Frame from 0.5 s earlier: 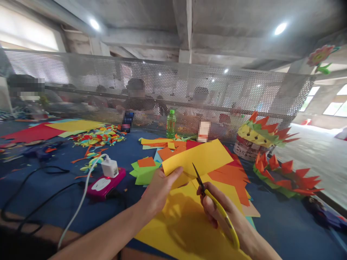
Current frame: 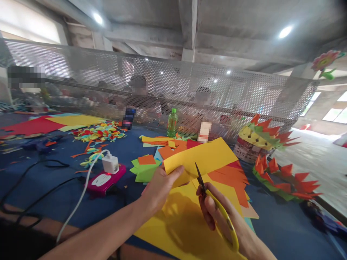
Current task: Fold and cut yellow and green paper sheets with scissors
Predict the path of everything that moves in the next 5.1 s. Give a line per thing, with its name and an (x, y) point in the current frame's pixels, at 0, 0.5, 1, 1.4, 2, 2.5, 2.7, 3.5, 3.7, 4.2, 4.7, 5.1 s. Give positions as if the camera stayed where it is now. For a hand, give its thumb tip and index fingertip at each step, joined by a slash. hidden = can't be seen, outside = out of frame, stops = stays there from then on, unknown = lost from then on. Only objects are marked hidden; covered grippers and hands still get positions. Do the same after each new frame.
yellow paper squares: (181, 167) (181, 167) (181, 168) (182, 167) (184, 172) (185, 174) (185, 175) (187, 178) (188, 178) (188, 179) (189, 180) (190, 182)
left hand: (189, 165)/(188, 162) (190, 166)/(189, 163) (191, 166)/(189, 161) (190, 166)/(189, 162) (192, 170)/(192, 165) (193, 173)/(195, 169) (194, 173)/(195, 171) (195, 175)/(198, 171) (196, 176)/(198, 173) (197, 177)/(199, 173) (199, 178)/(200, 172) (201, 181)/(202, 175)
right hand: (206, 198)/(198, 197) (205, 198)/(198, 203) (200, 194)/(202, 205) (199, 196)/(200, 202) (201, 204)/(199, 201) (200, 202)/(201, 206) (200, 201)/(200, 205) (203, 204)/(199, 202) (202, 202)/(200, 204) (200, 204)/(197, 196) (202, 203)/(197, 198) (202, 205)/(199, 199)

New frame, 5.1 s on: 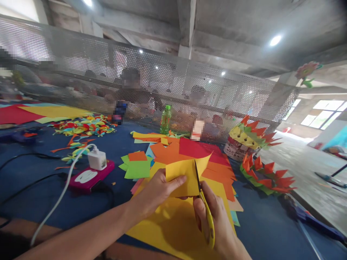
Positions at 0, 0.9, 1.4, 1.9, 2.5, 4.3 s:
yellow and red handled scissors: (203, 199) (204, 200) (206, 203) (214, 196) hidden (249, 208)
yellow paper squares: (182, 178) (183, 181) (183, 182) (176, 169) (176, 171) (148, 158)
yellow paper rectangle: hidden hidden hidden (196, 184) (196, 184) (207, 163)
left hand: (192, 176)/(193, 171) (193, 179)/(194, 176) (193, 181)/(193, 181) (186, 169)/(186, 167) (186, 170)/(184, 168) (146, 153)/(145, 156)
right hand: (192, 200)/(189, 195) (192, 202)/(192, 197) (194, 194)/(193, 202) (202, 186)/(205, 196) unknown

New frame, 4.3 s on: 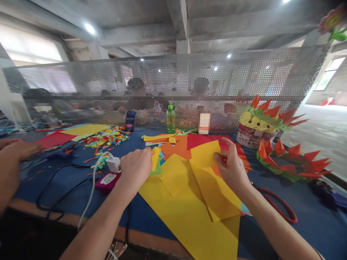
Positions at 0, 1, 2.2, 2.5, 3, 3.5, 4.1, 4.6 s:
yellow paper squares: (155, 157) (176, 164) (189, 159) (190, 159) (189, 160) (189, 160) (189, 160) (186, 162)
yellow paper rectangle: (205, 155) (199, 149) (202, 158) (199, 160) stops
left hand: (152, 153)/(152, 156) (184, 153)/(178, 143) (191, 163)/(193, 161) (190, 162)/(191, 163) (191, 163)/(188, 165) (191, 164)/(189, 166) (192, 165)/(189, 166) (191, 163)/(193, 159)
right hand: (218, 154)/(220, 141) (206, 160)/(200, 154) (196, 166)/(198, 170) (196, 167)/(197, 171) stops

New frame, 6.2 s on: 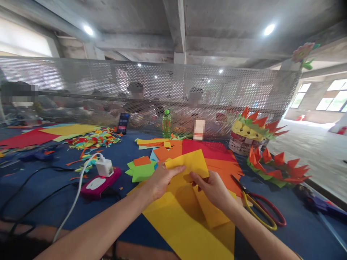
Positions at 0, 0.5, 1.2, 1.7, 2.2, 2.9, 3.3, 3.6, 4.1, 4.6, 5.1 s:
yellow and red handled scissors: (254, 201) (252, 201) (217, 160) (204, 176) (202, 178) (201, 180) stops
yellow paper squares: (178, 169) (176, 168) (169, 157) (166, 156) (169, 160) (170, 161) (171, 161) (171, 161) (171, 161) (173, 163) (176, 165)
yellow paper rectangle: (194, 165) (193, 163) (182, 149) (180, 146) (184, 149) (185, 151) (186, 151) (185, 151) (185, 151) (187, 154) (190, 158)
left hand: (189, 166)/(188, 162) (187, 165)/(186, 163) (177, 153)/(176, 150) (173, 151)/(176, 149) (177, 154)/(181, 152) (178, 155)/(181, 152) (178, 155)/(181, 152) (179, 155)/(182, 152) (179, 155)/(181, 153) (182, 157)/(182, 155) (184, 161)/(186, 159)
right hand: (191, 171)/(193, 181) (258, 199)/(260, 194) (207, 157)/(211, 153) (199, 173)/(195, 175) (196, 175)/(192, 177) (196, 175)/(193, 180) (195, 176)/(195, 183) (196, 176)/(196, 184) (192, 176)/(195, 183) (192, 177)/(195, 184) (192, 177)/(197, 186)

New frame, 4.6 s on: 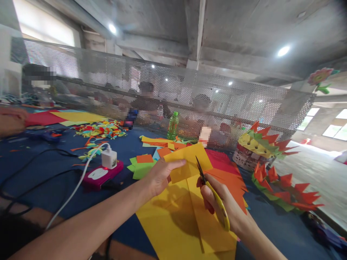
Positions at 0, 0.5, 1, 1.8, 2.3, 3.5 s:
yellow paper squares: (179, 165) (182, 168) (182, 168) (183, 168) (185, 173) (187, 175)
yellow paper rectangle: (195, 159) (197, 163) (197, 163) (197, 163) (198, 168) (199, 171)
left hand: (190, 161)/(189, 159) (192, 166)/(192, 163) (192, 165)/(192, 162) (192, 165)/(194, 164) (195, 170)/(200, 168) (198, 172)/(200, 170)
right hand: (200, 184)/(200, 192) (200, 183)/(202, 194) (201, 184)/(202, 193) (198, 185)/(199, 190) (201, 186)/(203, 194) (202, 184)/(207, 198)

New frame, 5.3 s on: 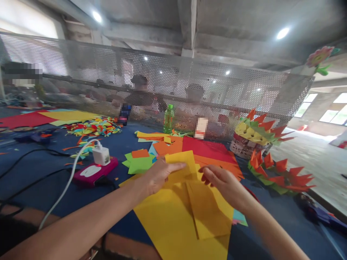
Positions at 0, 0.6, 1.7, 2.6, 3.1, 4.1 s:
yellow paper squares: (181, 167) (213, 147) (210, 149) (199, 161) (215, 151) (213, 151)
narrow yellow paper offcut: (198, 173) (192, 171) (173, 140) stops
short yellow paper sheet: hidden (166, 169) (166, 169) (168, 172) (176, 171) (185, 153)
left hand: (191, 165)/(190, 162) (194, 180)/(193, 172) (180, 130)/(178, 130) (170, 172)/(164, 168) (197, 173)/(194, 165) (181, 151)/(181, 152)
right hand: (205, 168)/(203, 179) (214, 158)/(216, 165) (213, 161)/(213, 167) (206, 172)/(206, 178) (218, 159)/(218, 165) (218, 158)/(218, 164)

